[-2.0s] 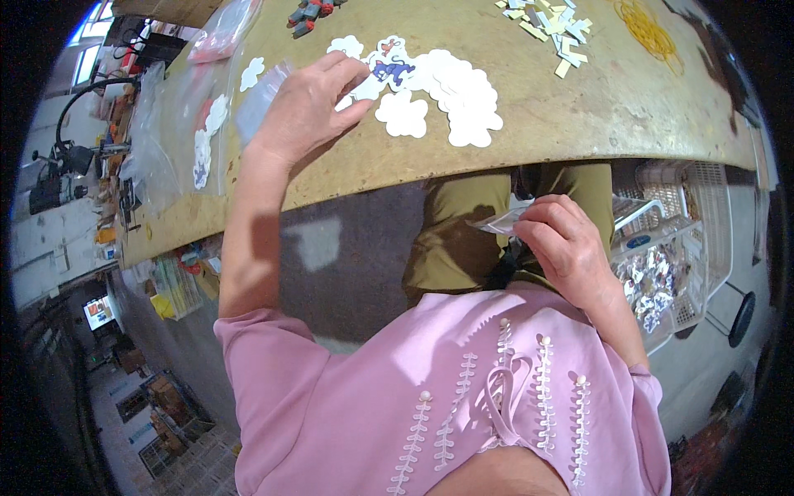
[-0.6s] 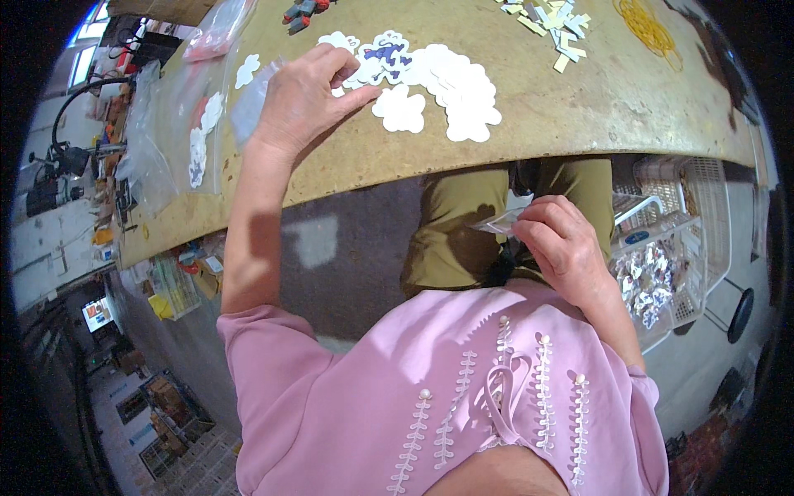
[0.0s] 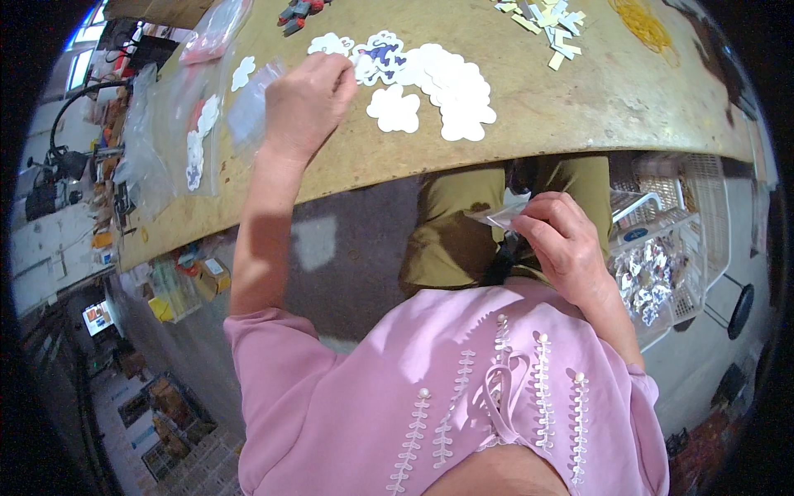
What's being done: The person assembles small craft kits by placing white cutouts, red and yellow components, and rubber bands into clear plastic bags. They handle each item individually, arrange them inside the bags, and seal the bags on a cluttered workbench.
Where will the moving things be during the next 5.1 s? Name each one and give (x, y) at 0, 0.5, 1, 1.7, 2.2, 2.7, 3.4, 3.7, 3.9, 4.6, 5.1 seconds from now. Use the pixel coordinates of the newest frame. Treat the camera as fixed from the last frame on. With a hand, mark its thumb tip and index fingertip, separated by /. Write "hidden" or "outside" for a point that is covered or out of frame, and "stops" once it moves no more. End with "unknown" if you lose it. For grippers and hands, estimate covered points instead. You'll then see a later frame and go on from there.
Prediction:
small clear zip bag: (499, 217) (494, 205) (502, 224) (515, 200) (530, 198) (545, 202) (565, 181) (567, 191) (567, 193) (565, 181) (570, 175)
white paper cutout: (413, 136) (490, 203) hidden hidden hidden hidden hidden hidden hidden hidden hidden
grey component with red cap: hidden hidden hidden (379, 42) (533, 198) (547, 199) (568, 177) (570, 190) (571, 193) (570, 180) (576, 173)
small yellow strip: (556, 60) (556, 60) (556, 60) (556, 60) (556, 60) (556, 60) (556, 60) (556, 60) (556, 60) (556, 85) (567, 102)
small white strip: hidden hidden hidden hidden hidden hidden (571, 51) (547, 56) (529, 61) (546, 85) (553, 98)
left hand: (344, 69)/(341, 65) (476, 221)/(490, 215) (353, 116)/(358, 107) (383, 55)/(379, 37) (519, 204)/(551, 172) outside (558, 122)/(565, 111) (531, 59)/(533, 52) (503, 74)/(501, 68) (526, 90)/(520, 74) (539, 108)/(539, 94)
right hand: (528, 241)/(521, 222) (515, 248)/(512, 225) (529, 248)/(522, 225) (535, 231)/(530, 207) (539, 225)/(537, 205) (564, 233)/(560, 213) (576, 214)/(577, 196) (579, 222)/(580, 205) (579, 223)/(580, 208) (582, 211)/(582, 195) (587, 206)/(589, 189)

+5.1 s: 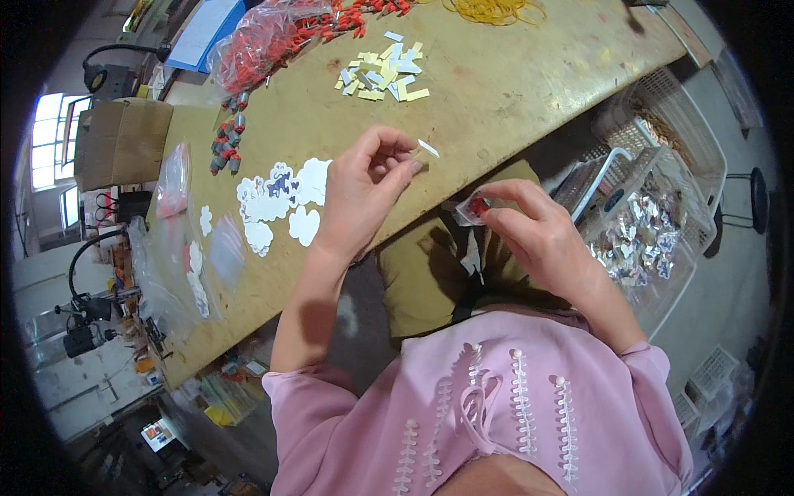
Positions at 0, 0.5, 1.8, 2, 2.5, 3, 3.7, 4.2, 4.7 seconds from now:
small clear zip bag: (470, 211) (470, 225) (513, 230) (503, 228) (466, 256) (450, 262) (446, 267) (456, 271) (453, 270)
grey component with red cap: (476, 206) hidden (520, 224) (508, 223) (466, 251) (451, 259) (448, 263) hidden hidden
yellow rubber band: hidden hidden (504, 63) (493, 129) (460, 263) hidden hidden hidden hidden
left hand: (417, 166)/(411, 153) (449, 230)/(456, 216) (498, 68)/(489, 62) (491, 149)/(481, 139) (439, 283)/(448, 275) (432, 299)/(439, 273) (432, 273)/(429, 271) (448, 274)/(443, 268) (453, 271)/(446, 268)
right hand: (502, 230)/(494, 215) (478, 249)/(474, 234) (538, 249)/(534, 237) (527, 249)/(522, 236) (483, 281)/(474, 268) (471, 279)/(457, 271) (461, 268)/(451, 256) (467, 278)/(463, 269) (479, 272)/(464, 259)

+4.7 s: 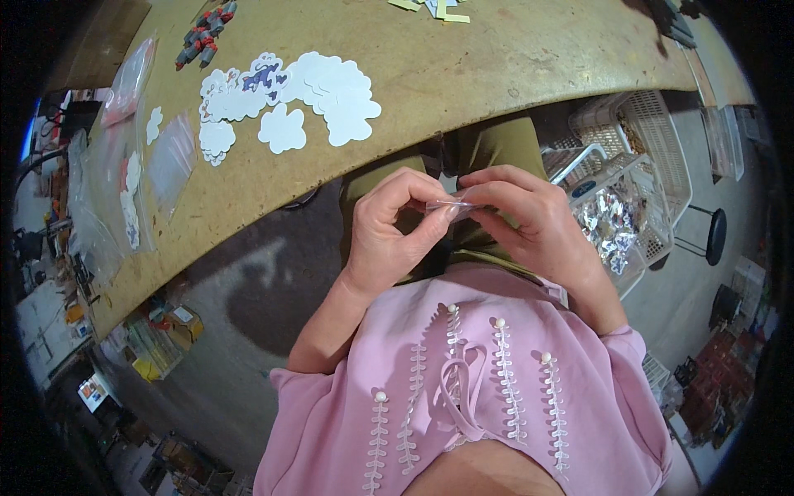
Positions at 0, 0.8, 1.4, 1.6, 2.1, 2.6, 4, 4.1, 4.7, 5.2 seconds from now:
small clear zip bag: (450, 208) (447, 211) (458, 202) (471, 194) (474, 220) (481, 232) (466, 217) stops
grey component with red cap: hidden hidden (464, 184) (478, 196) (484, 209) (489, 223) hidden hidden (478, 228) (477, 232)
yellow rubber band: hidden hidden hidden (456, 218) (472, 228) (471, 228) hidden hidden (456, 229) (454, 236)
left hand: (451, 209)/(444, 205) (451, 204)/(442, 196) (406, 182)/(444, 194) (445, 206)/(438, 171) (450, 225)/(445, 190) (467, 253)/(446, 184) (437, 191)/(432, 174) (439, 193)/(435, 176) (456, 206)/(445, 172) (452, 206)/(448, 180)
right hand: (477, 216)/(467, 197) (472, 195)/(466, 192) (490, 228)/(485, 222) (486, 246)/(479, 240) (475, 199)/(460, 170) (485, 193)/(460, 171) (464, 210)/(459, 182) (464, 210)/(458, 183) (496, 193)/(462, 170) (495, 202)/(468, 177)

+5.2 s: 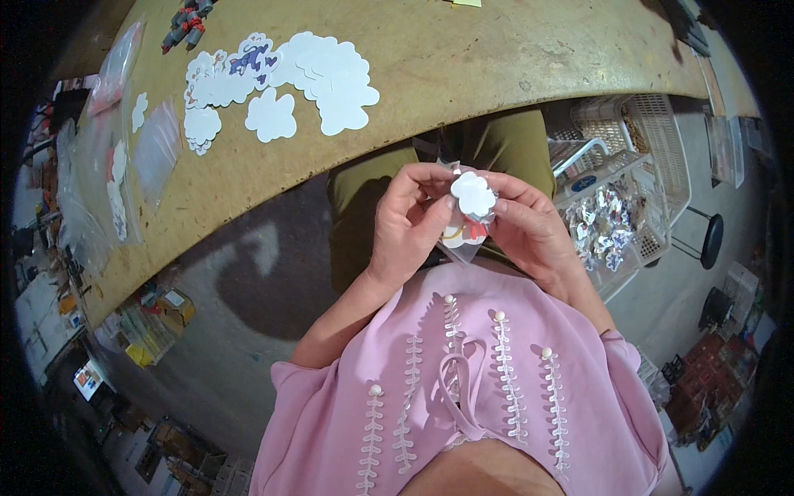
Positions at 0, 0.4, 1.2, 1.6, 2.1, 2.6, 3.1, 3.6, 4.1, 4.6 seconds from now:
small clear zip bag: (468, 213) (473, 222) (474, 207) (496, 232) (472, 210) (600, 167) hidden hidden hidden hidden
grey component with red cap: (476, 229) (483, 222) (496, 206) (507, 228) (479, 216) hidden hidden hidden hidden hidden
small clear zip bag: hidden hidden hidden hidden hidden hidden (163, 152) (395, 205) (428, 196) (431, 196)
left hand: (451, 200)/(448, 173) (458, 227)/(463, 174) (464, 214)/(459, 180) (451, 229)/(450, 225) (446, 188)/(445, 180) (340, 177)/(332, 163) (163, 166)/(161, 171) (349, 214)/(339, 213) (431, 228)/(409, 207) (401, 204)/(403, 200)
right hand: (497, 199)/(470, 170) (482, 203)/(472, 179) (489, 212)/(476, 165) (526, 162)/(489, 156) (507, 165)/(464, 162) (598, 174)/(597, 162) (589, 176)/(590, 174) (408, 209)/(400, 205) (428, 204)/(431, 218) (428, 201)/(438, 224)

